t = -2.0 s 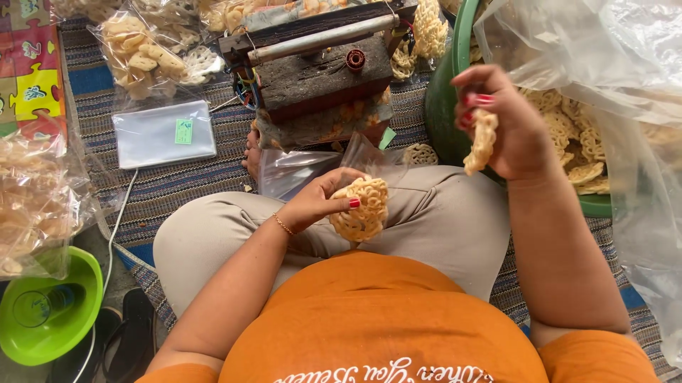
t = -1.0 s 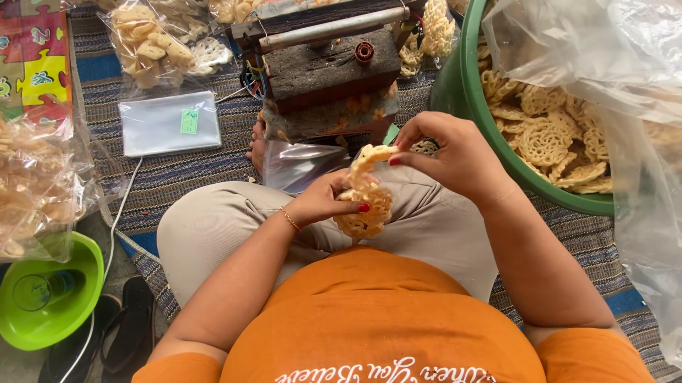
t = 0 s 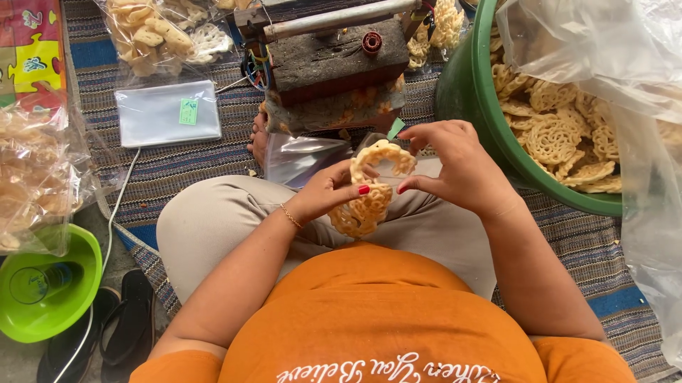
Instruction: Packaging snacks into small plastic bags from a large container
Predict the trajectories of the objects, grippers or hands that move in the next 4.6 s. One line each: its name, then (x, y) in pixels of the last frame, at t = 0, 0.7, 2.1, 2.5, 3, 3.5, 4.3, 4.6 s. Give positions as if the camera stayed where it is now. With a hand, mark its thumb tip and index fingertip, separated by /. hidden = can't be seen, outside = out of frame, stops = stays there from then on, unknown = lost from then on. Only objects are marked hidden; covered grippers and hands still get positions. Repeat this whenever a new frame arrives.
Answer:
small clear plastic bag of crackers: (362, 200) (369, 191) (396, 219) (378, 187) (357, 154) (355, 105) (358, 100) (359, 100)
curved lattice cracker piece: (382, 157) (372, 172) (396, 214) (377, 184) (357, 122) (350, 72) (351, 65) (352, 64)
left hand: (371, 191)/(375, 170) (369, 208)/(368, 159) (358, 211)/(358, 205) (342, 178)/(345, 176) (325, 105)/(330, 104) (310, 64)/(308, 71) (309, 54)/(309, 58) (309, 52)/(310, 57)
right hand: (397, 189)/(404, 134) (446, 156)/(455, 151) (457, 201)/(454, 197) (410, 177)/(412, 169) (394, 96)/(394, 98) (383, 43)/(383, 45) (383, 35)/(385, 39) (383, 35)/(385, 39)

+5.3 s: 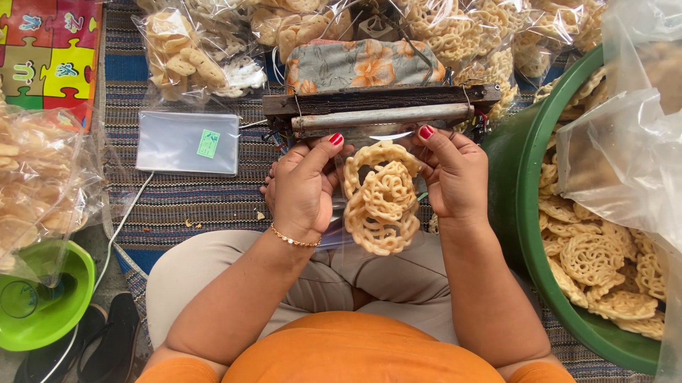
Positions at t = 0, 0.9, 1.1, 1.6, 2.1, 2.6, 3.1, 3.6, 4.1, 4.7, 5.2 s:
small clear plastic bag of crackers: (380, 196) (350, 376) outside (378, 320) hidden hidden hidden hidden hidden hidden hidden
curved lattice cracker piece: (380, 157) hidden hidden (376, 285) hidden hidden hidden hidden hidden hidden hidden
small clear plastic bag: hidden hidden hidden hidden (316, 224) (330, 222) (383, 303) (366, 288) (365, 286) (396, 341) (396, 347)
round lattice cracker: hidden hidden hidden hidden hidden hidden hidden hidden hidden (539, 332) (436, 348)
left hand: (337, 139)/(337, 140) (383, 375)/(377, 368) outside (329, 358)/(317, 271) (348, 249)/(342, 237) (344, 256)/(334, 232) (372, 309)/(374, 293) (358, 276)/(350, 276) (359, 278)/(344, 275) (408, 338)/(387, 329) (405, 354)/(399, 335)
right hand: (423, 132)/(424, 133) (367, 378)/(374, 366) (402, 382)/(411, 358) (388, 361)/(392, 313) (602, 301)/(612, 264) (420, 242)/(442, 217) (397, 309)/(399, 306) (609, 283)/(592, 250) (610, 260)/(586, 220) (571, 381)/(588, 352) (457, 371)/(482, 345)

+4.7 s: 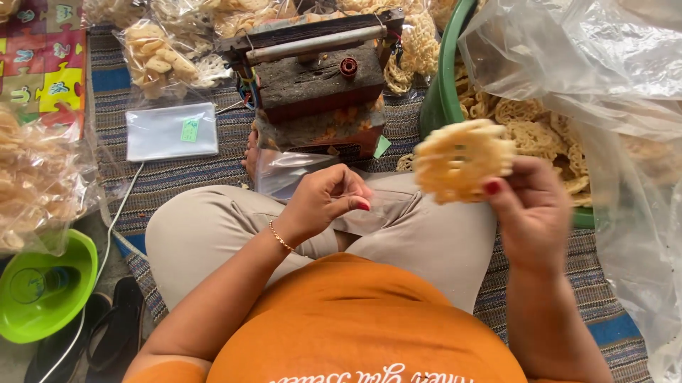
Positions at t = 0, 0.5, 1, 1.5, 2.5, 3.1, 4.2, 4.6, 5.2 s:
small clear plastic bag: (360, 204) (362, 213) (370, 204) (347, 183) (350, 200) (348, 211) (343, 181) (340, 187) (344, 188)
round lattice cracker: (462, 161) (388, 192) (372, 201) (346, 186) (350, 204) hidden hidden hidden hidden
round lattice cracker: hidden hidden hidden hidden (370, 163) (351, 206) (341, 183) (340, 190) (342, 192)
left hand: (370, 202)/(352, 198) (371, 219)/(365, 209) (367, 216)/(372, 195) (345, 198)/(348, 169) (348, 205)/(354, 176) (353, 216)/(360, 185) (337, 176)/(343, 159) (342, 184)/(344, 165) (344, 186)/(347, 167)
right hand: (490, 185)/(500, 165) (409, 209)/(419, 174) (379, 208)/(398, 191) (557, 157)/(529, 123) (391, 160)/(392, 137) (358, 222)/(354, 189) (530, 135)/(518, 121) (491, 134)/(496, 121) (479, 123)/(499, 123)

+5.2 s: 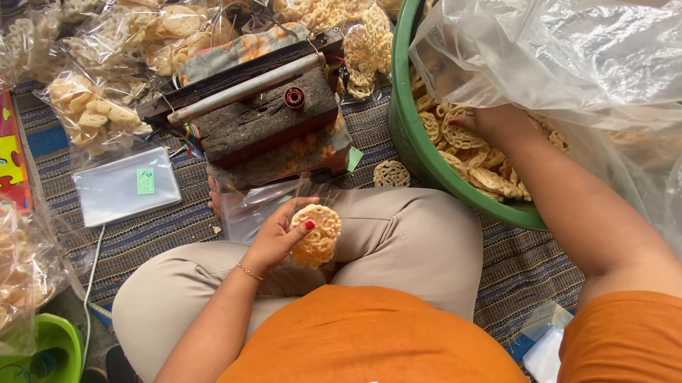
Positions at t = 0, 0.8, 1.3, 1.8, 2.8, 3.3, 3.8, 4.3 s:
small clear plastic bag: (317, 223) (320, 229) (323, 231) (317, 246) (308, 252) (335, 274) (322, 284) (302, 257)
round lattice cracker: (315, 229) (320, 232) (325, 237) (318, 251) hidden hidden hidden hidden
round lattice cracker: hidden hidden (442, 169) (300, 223) (307, 250) (334, 270) (321, 279) (301, 255)
left hand: (316, 223)/(316, 199) (319, 225)/(320, 202) (322, 236)/(327, 215) (316, 241)/(319, 210) (298, 278)/(307, 224) (301, 288)/(298, 286) (266, 281)/(260, 280) (258, 251)/(264, 253)
right hand: (451, 120)/(473, 114) (450, 123)/(470, 109) (457, 173)/(445, 153) (312, 214)/(319, 196) (352, 241)/(357, 231) (386, 269)/(392, 261) (384, 254)/(402, 252) (342, 234)/(342, 223)

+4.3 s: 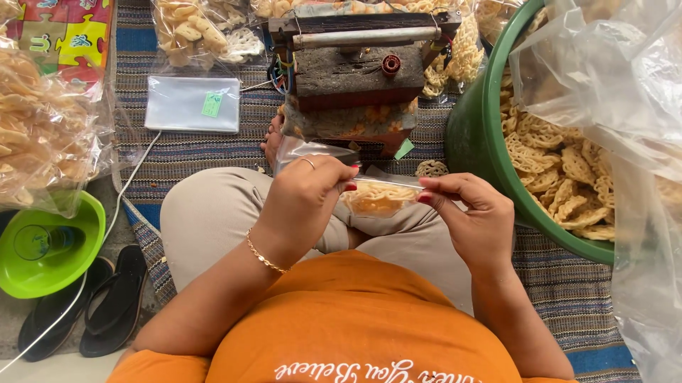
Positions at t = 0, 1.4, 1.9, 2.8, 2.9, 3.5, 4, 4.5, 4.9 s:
small clear plastic bag: (380, 196) (368, 114) (367, 113) (350, 151) (346, 155) (369, 162) hidden hidden hidden
round lattice cracker: (380, 194) (368, 93) (368, 93) hidden hidden (365, 137) hidden hidden hidden
small clear plastic bag: hidden hidden hidden hidden hidden hidden (319, 166) (328, 163) (385, 190)
left hand: (347, 176)/(352, 179) (329, 66)/(327, 71) (331, 63)/(328, 69) (370, 143)/(364, 144) (362, 146)/(359, 146) (270, 124)/(299, 128) (336, 189)/(335, 192) (341, 184)/(328, 174) (370, 205)/(380, 165)
right hand: (419, 189)/(424, 178) (402, 60)/(401, 64) (402, 59)/(401, 64) (358, 141)/(362, 132) (365, 148)/(367, 144) (392, 192)/(391, 158) (477, 137)/(486, 108) (434, 178)/(437, 155) (405, 192)/(404, 171)

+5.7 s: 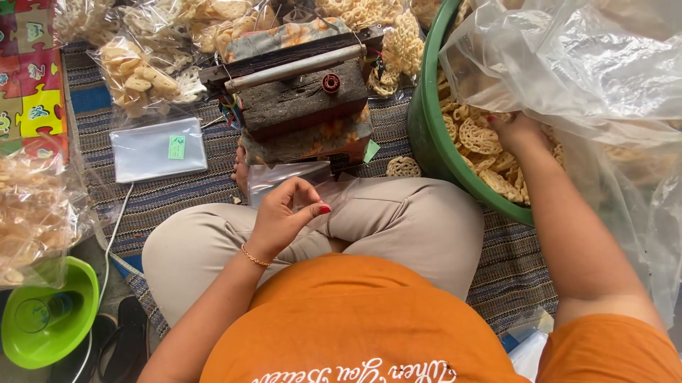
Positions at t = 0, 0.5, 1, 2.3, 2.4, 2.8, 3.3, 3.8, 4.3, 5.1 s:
small clear plastic bag: (330, 202) (336, 198) (364, 209) (357, 187) (362, 189) (357, 204) (354, 205) (347, 212) (351, 210) (331, 189)
small round lattice cracker: hidden (490, 151) (356, 214) (360, 193) (364, 195) (357, 210) (350, 210) (345, 217) (347, 216) (326, 220)
large round lattice cracker: hidden hidden hidden (505, 148) (483, 148) (396, 171) (399, 167) (397, 159) (395, 184) (332, 191)
left hand: (328, 207)/(313, 201) (349, 211)/(329, 192) (367, 229)/(362, 191) (352, 208)/(357, 187) (356, 213)/(359, 196) (351, 216)/(357, 198) (350, 223)/(359, 201) (344, 226)/(355, 208) (347, 224)/(354, 205) (323, 184)/(330, 167)
right hand: (489, 116)/(510, 116) (512, 169)/(523, 157) (379, 221)/(379, 213) (518, 169)/(531, 154) (499, 168)/(538, 142) (421, 170)/(426, 136) (414, 155)/(414, 139) (424, 154)/(442, 126) (409, 170)/(421, 150) (478, 136)/(460, 135)

